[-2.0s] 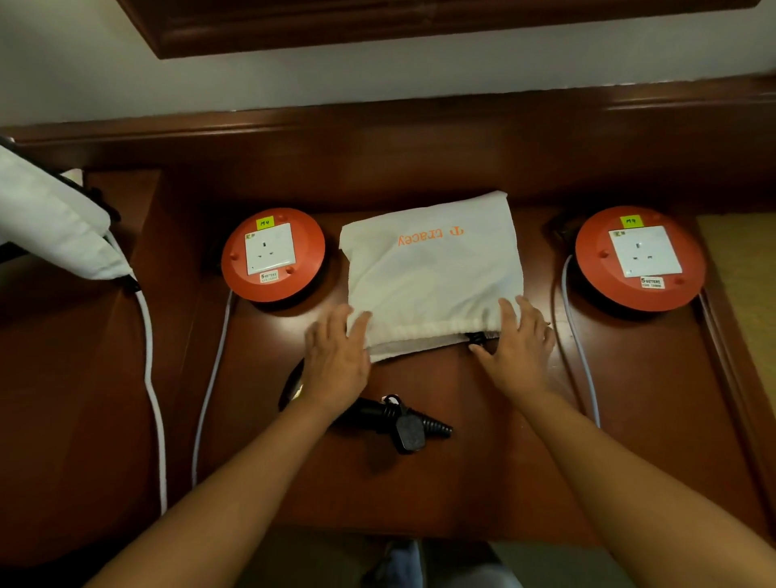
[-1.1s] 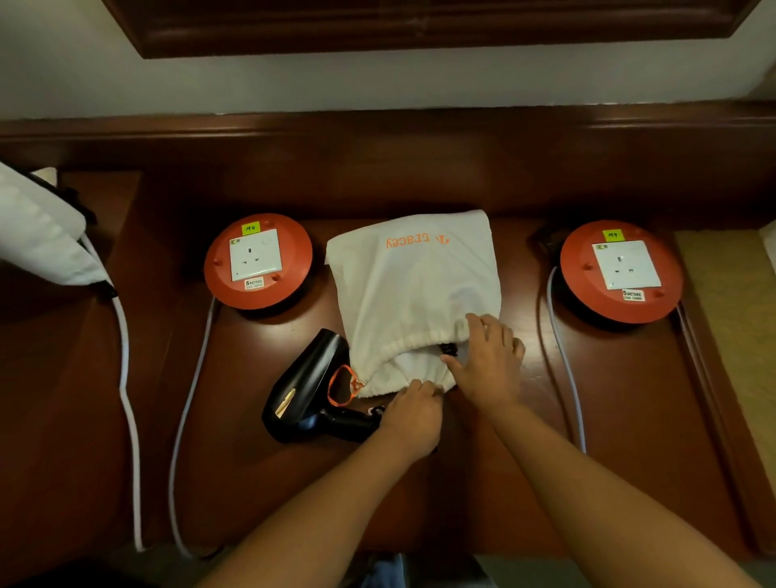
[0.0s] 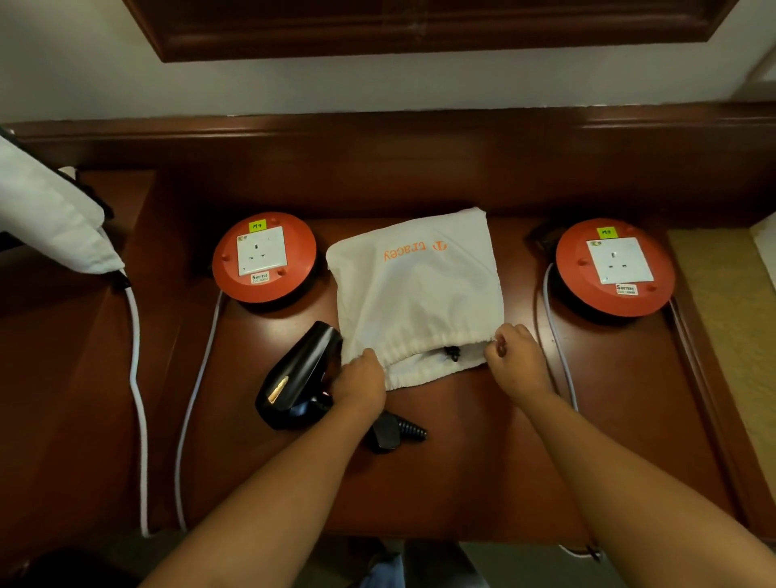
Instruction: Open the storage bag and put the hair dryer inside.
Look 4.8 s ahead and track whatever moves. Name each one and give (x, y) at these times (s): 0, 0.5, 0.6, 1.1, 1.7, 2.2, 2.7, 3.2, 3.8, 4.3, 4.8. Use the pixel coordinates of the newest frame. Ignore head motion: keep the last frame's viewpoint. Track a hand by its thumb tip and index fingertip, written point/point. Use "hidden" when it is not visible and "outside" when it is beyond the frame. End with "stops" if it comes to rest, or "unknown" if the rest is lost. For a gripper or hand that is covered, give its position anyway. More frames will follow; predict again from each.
white drawstring storage bag: (417, 295) (416, 305) (416, 305) (413, 311) (413, 311) (413, 311) (413, 311) (415, 303) (413, 306) (407, 310) (401, 313)
black hair dryer: (306, 390) (306, 390) (306, 390) (286, 405) (245, 439) (269, 407) (367, 370) (378, 382) (332, 475) (340, 393) (360, 389)
left hand: (367, 380)/(368, 365) (346, 367)/(351, 359) (345, 355)/(348, 349) (299, 368)/(295, 349) (271, 396)/(270, 384) (302, 347)/(296, 335) (328, 356)/(337, 341) (335, 363)/(337, 358) (337, 325)/(341, 340) (314, 353)/(325, 339) (324, 371)/(336, 362)
right hand: (494, 345)/(499, 351) (503, 372)/(505, 374) (496, 374)/(498, 363) (355, 446)/(378, 396) (325, 499)/(353, 424) (364, 443)/(388, 380) (443, 421)/(456, 369) (470, 436)/(470, 380) (462, 479)/(444, 427) (422, 407)/(424, 372) (368, 372)/(408, 365)

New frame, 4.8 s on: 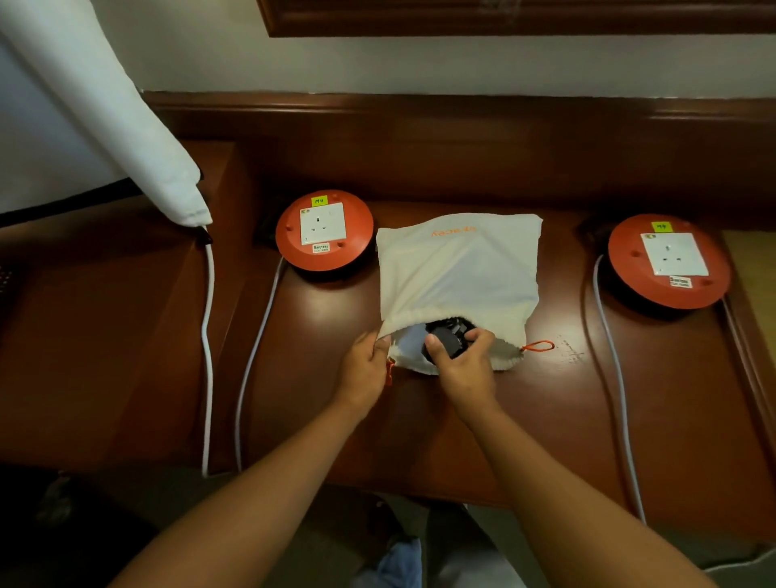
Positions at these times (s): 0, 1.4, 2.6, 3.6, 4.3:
white drawstring storage bag: (458, 286) (447, 280) (442, 284) (448, 288) (444, 296)
left hand: (383, 334)/(393, 328) (359, 370)/(367, 371) (367, 387)/(361, 379) (338, 373)/(338, 376) (275, 387)/(281, 386)
right hand: (428, 336)/(463, 335) (393, 342)/(411, 331) (432, 384)/(419, 365) (583, 372)/(577, 362) (609, 401)/(603, 395)

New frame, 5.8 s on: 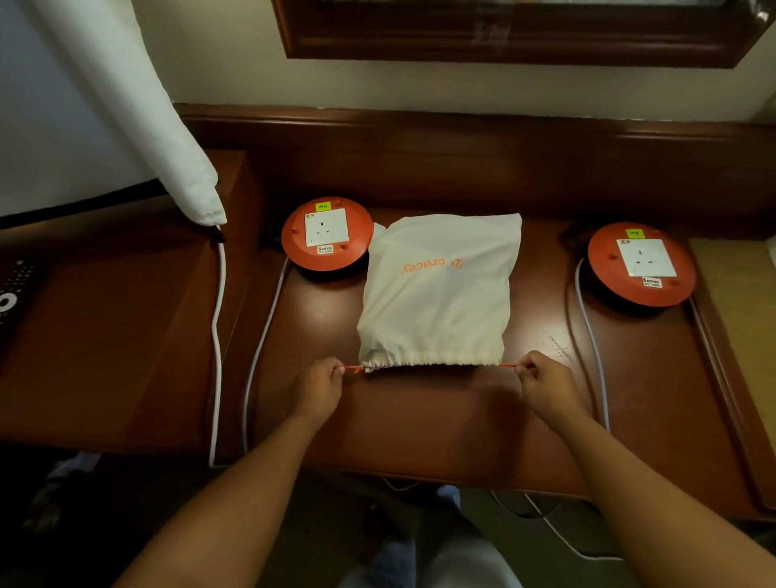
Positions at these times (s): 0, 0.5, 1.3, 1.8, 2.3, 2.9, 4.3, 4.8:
white drawstring storage bag: (438, 291) (441, 293) (458, 277) stops
left hand: (339, 368)/(343, 376) (358, 344)/(349, 336) (415, 302)/(397, 286) (385, 379)/(382, 380) (364, 359)/(368, 361) (386, 370)/(382, 381) (393, 363)/(391, 366) (332, 357)/(331, 363)
right hand: (523, 370)/(521, 378) (508, 354)/(511, 346) (499, 310)/(506, 294) (484, 378)/(488, 384) (513, 358)/(511, 369) (515, 359)/(511, 367) (483, 362)/(479, 370) (530, 360)/(527, 368)

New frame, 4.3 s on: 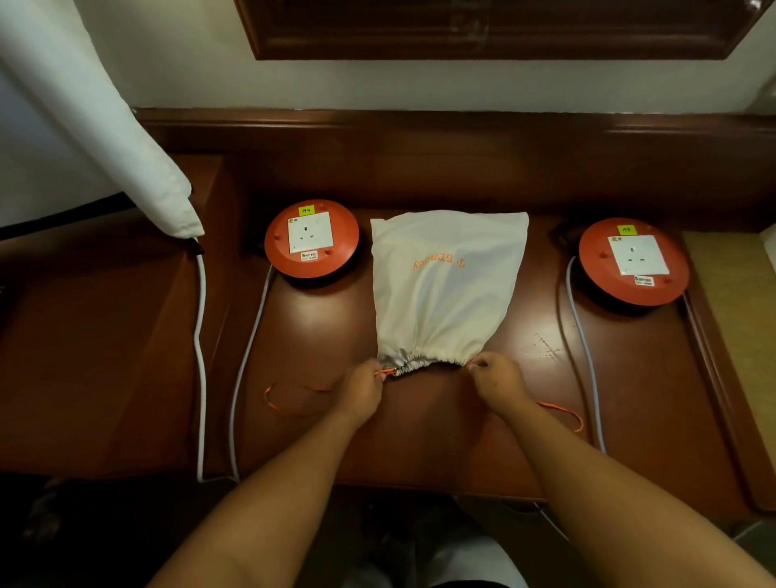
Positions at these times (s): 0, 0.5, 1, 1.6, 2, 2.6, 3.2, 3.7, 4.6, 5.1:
white drawstring storage bag: (443, 287) (444, 287) (445, 292) (447, 291) (447, 292) (444, 292) (444, 297) (441, 298) (440, 300) (440, 312)
left hand: (381, 371)/(379, 375) (318, 369)/(317, 374) (342, 386)/(336, 356) (404, 386)/(402, 387) (393, 377)/(390, 378) (384, 385)/(381, 383) (376, 376)/(370, 377) (352, 372)/(348, 373) (352, 383)/(349, 383) (357, 392)/(353, 391)
right hand: (472, 369)/(468, 376) (520, 366)/(516, 374) (513, 382)/(510, 368) (470, 373)/(469, 376) (476, 372)/(478, 375) (471, 379)/(473, 379) (478, 372)/(481, 372) (488, 381)/(483, 374) (484, 376)/(489, 385) (494, 385)/(496, 392)

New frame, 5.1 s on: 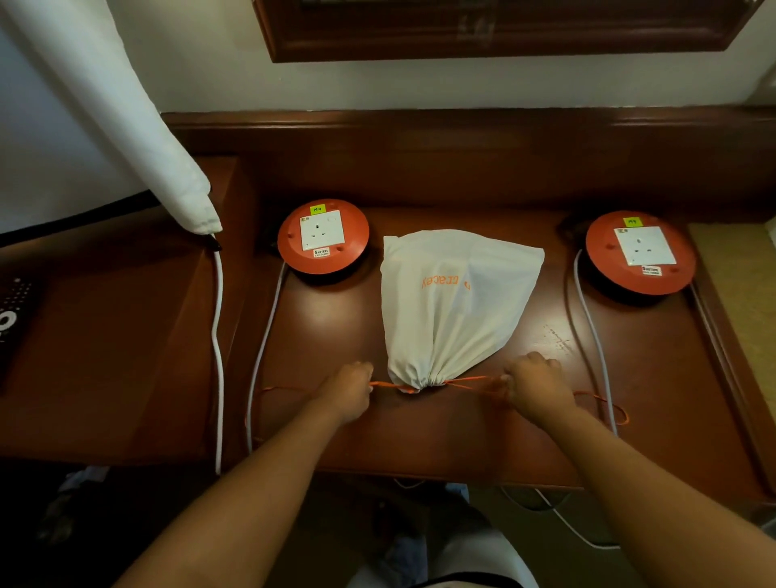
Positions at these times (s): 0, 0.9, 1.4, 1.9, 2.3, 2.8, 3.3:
white drawstring storage bag: (451, 303) (454, 303) (460, 301) (457, 301) (454, 300) (455, 298) (459, 270)
left hand: (371, 383)/(367, 382) (369, 353)/(378, 354) (425, 272)/(444, 280) (446, 203)/(445, 216) (391, 255)/(377, 260) (409, 258)/(390, 261) (415, 249)/(397, 247)
right hand: (506, 373)/(509, 380) (490, 364)/(490, 367) (500, 279)/(487, 279) (470, 217)/(464, 223) (525, 279)/(533, 289) (507, 255)/(520, 254) (499, 212)/(511, 212)

